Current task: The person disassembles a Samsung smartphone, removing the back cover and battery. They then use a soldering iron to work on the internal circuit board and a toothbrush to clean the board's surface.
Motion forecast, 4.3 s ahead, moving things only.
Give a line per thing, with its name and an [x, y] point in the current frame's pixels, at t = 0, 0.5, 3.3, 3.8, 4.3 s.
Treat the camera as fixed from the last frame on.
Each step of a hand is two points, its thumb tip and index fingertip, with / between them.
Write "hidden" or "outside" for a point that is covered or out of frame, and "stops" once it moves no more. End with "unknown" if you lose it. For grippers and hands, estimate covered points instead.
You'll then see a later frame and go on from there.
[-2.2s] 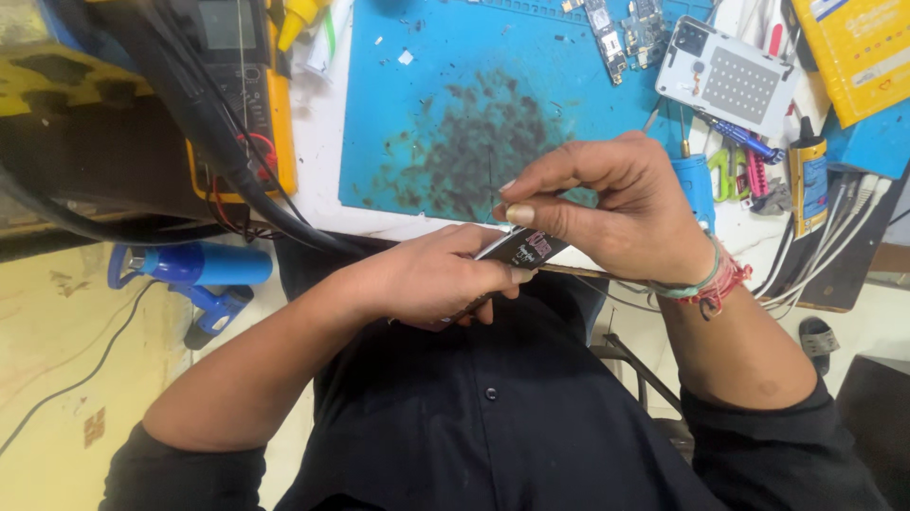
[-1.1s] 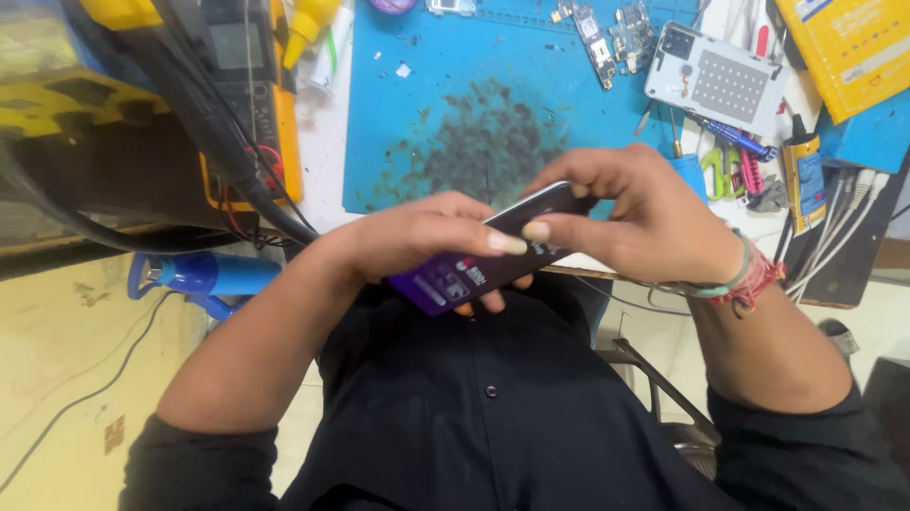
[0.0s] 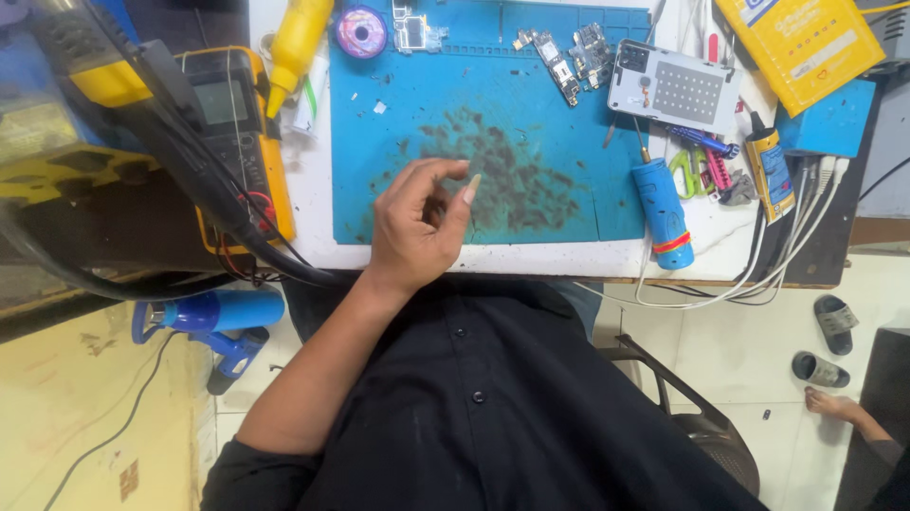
left hand: [469, 189]/[462, 166] [466, 187]/[461, 171] [466, 183]/[455, 185] [469, 183]/[457, 181] [514, 207]/[516, 194]
right hand: [733, 124]/[742, 103] [694, 143]/[698, 134] unknown

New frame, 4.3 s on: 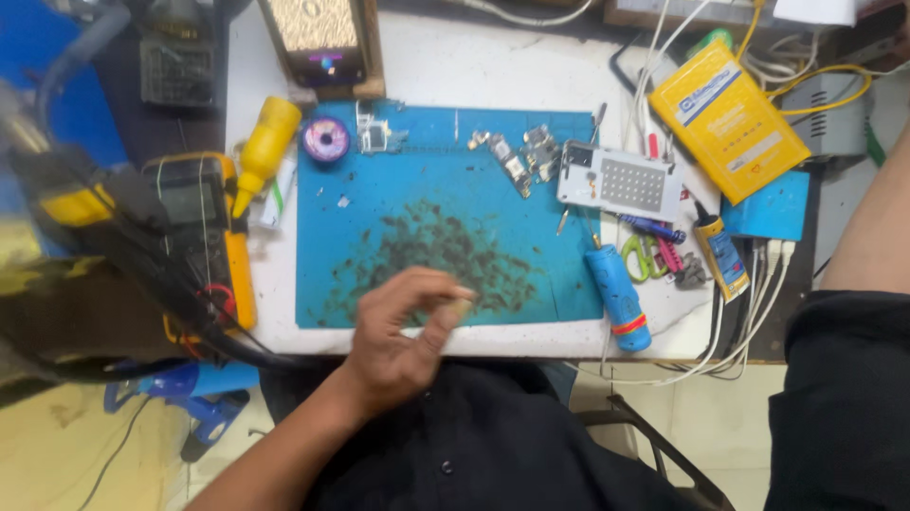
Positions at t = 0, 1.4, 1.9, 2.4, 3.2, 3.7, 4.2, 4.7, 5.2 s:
phone motherboard with silver shield frames: [374, 132] hidden hidden hidden [392, 278] [447, 264] stops
purple solder wick spool: [326, 139] [326, 139] [326, 139] [326, 139] [383, 239] [469, 189] [497, 180] stops
yellow squeeze bottle: [266, 146] [266, 146] [266, 146] [266, 146] [266, 146] [327, 169] [281, 215] stops
white syringe with green stripe: [277, 193] [277, 193] [277, 193] [277, 193] [344, 219] [390, 237] [387, 157] stops
left hand: [462, 305]/[466, 291] [442, 349]/[440, 343] [440, 340]/[438, 334] [437, 340]/[435, 328] [367, 308]/[341, 267] [370, 267]/[381, 239] [451, 307]/[436, 252] [449, 308]/[441, 256] [406, 248]/[391, 200]

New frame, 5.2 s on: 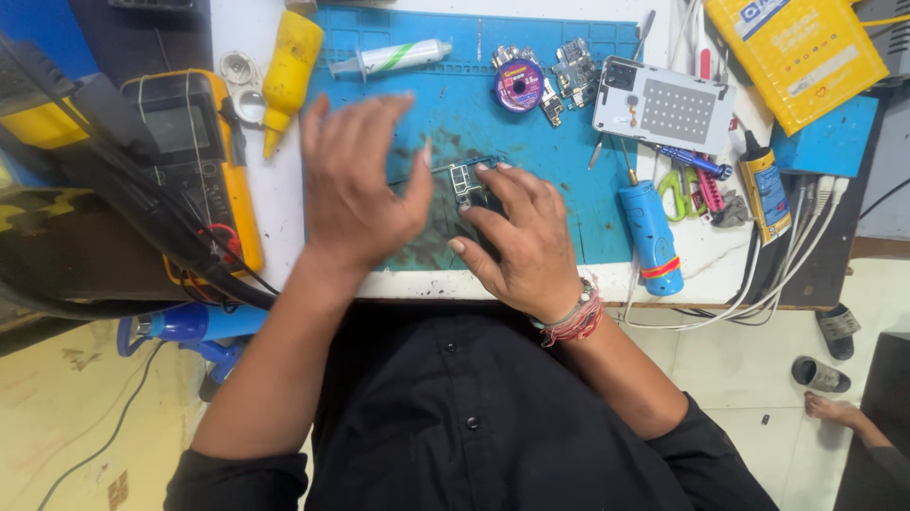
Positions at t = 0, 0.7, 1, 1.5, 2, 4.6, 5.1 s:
left hand: [423, 153]/[408, 95] [450, 50]/outside [431, 66]/[350, 3] [433, 56]/outside [426, 60]/[344, 0] [504, 71]/[460, 29] [442, 224]/[440, 188]

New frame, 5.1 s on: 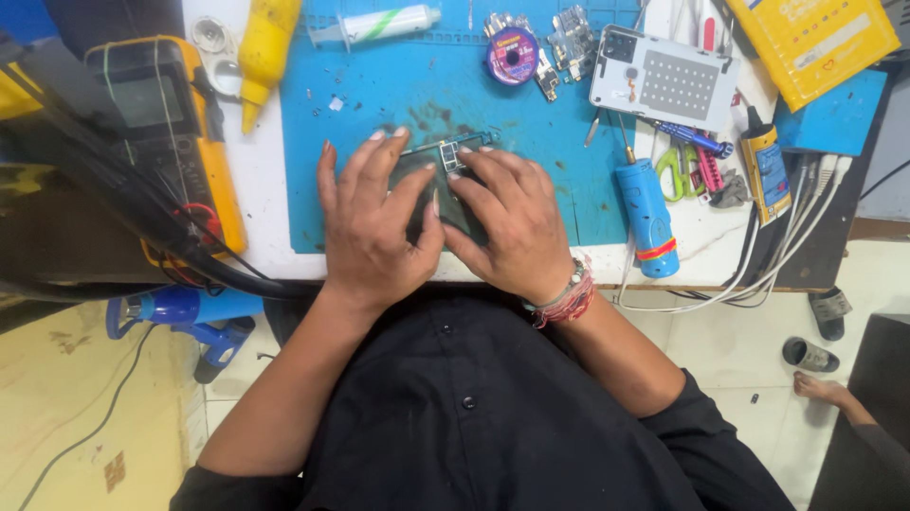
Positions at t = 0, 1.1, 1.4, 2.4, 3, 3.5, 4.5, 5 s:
phone motherboard with silver shield frames: [451, 158] [453, 165] [454, 165] [454, 182] [454, 183] [454, 185] [446, 185] [446, 186]
pink utility knife: [710, 169] [710, 169] [710, 169] [700, 172] [629, 207] [588, 231] [514, 201] [512, 200]
left hand: [432, 207]/[429, 167] [443, 208]/[436, 174] [446, 208]/[434, 166] [454, 215]/[437, 141] [457, 220]/[431, 140] [452, 225]/[431, 142] [449, 225]/[433, 150] [442, 225]/[429, 157]
right hand: [444, 229]/[456, 180] [451, 223]/[464, 208] [464, 216]/[474, 197] [699, 193]/[713, 192] [656, 202]/[671, 199] [529, 208]/[539, 204] [468, 197]/[475, 187] [463, 197]/[470, 187]

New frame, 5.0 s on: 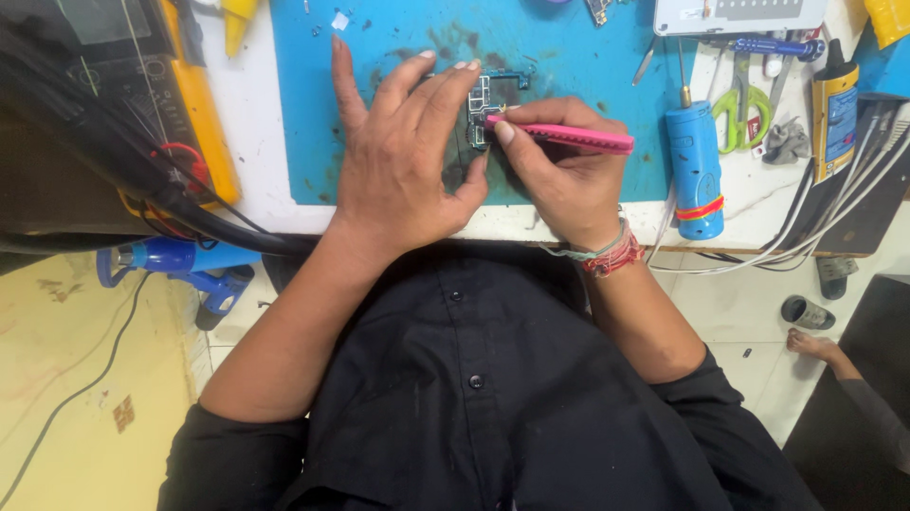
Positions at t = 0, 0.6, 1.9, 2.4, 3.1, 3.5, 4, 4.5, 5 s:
phone motherboard with silver shield frames: [483, 112] [491, 107] [498, 101] [498, 102] [495, 97] stops
pink utility knife: [563, 133] [584, 141] [589, 146] [588, 145] [597, 171] [579, 159] stops
left hand: [475, 160]/[467, 73] [493, 158]/[470, 149] [464, 144]/[466, 105] [464, 141]/[464, 108] [458, 142]/[464, 112] stops
right hand: [502, 126]/[511, 114] [528, 147]/[535, 127] [535, 117]/[539, 113] [534, 119]/[538, 116] [543, 127]/[553, 118] [519, 128]/[521, 120] [518, 131]/[520, 124] [518, 127]/[522, 122] [516, 132]/[518, 128]

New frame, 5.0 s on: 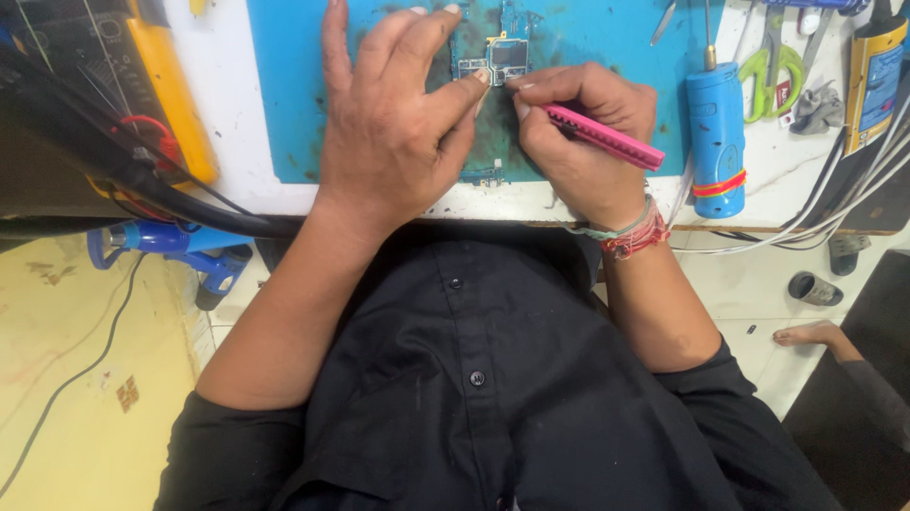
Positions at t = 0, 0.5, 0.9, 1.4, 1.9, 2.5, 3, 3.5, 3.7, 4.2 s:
phone motherboard with silver shield frames: [499, 62] [500, 63] [501, 63] [501, 58] [492, 54] [487, 53] [479, 63] stops
pink utility knife: [599, 133] [603, 128] [604, 127] [625, 100] [664, 91] [598, 100] hidden hidden hidden hidden
left hand: [466, 107]/[475, 81] [462, 111]/[475, 81] [463, 112]/[476, 82] [466, 107]/[475, 82] [462, 107]/[473, 79] [476, 132]/[467, 66] [484, 128]/[472, 52] stops
right hand: [527, 100]/[529, 96] [530, 94]/[534, 87] [532, 93]/[536, 87] [561, 68]/[569, 44] [644, 104]/[572, 94] [600, 140]/[643, 38] [536, 80]/[532, 61] [521, 79]/[510, 66] stops

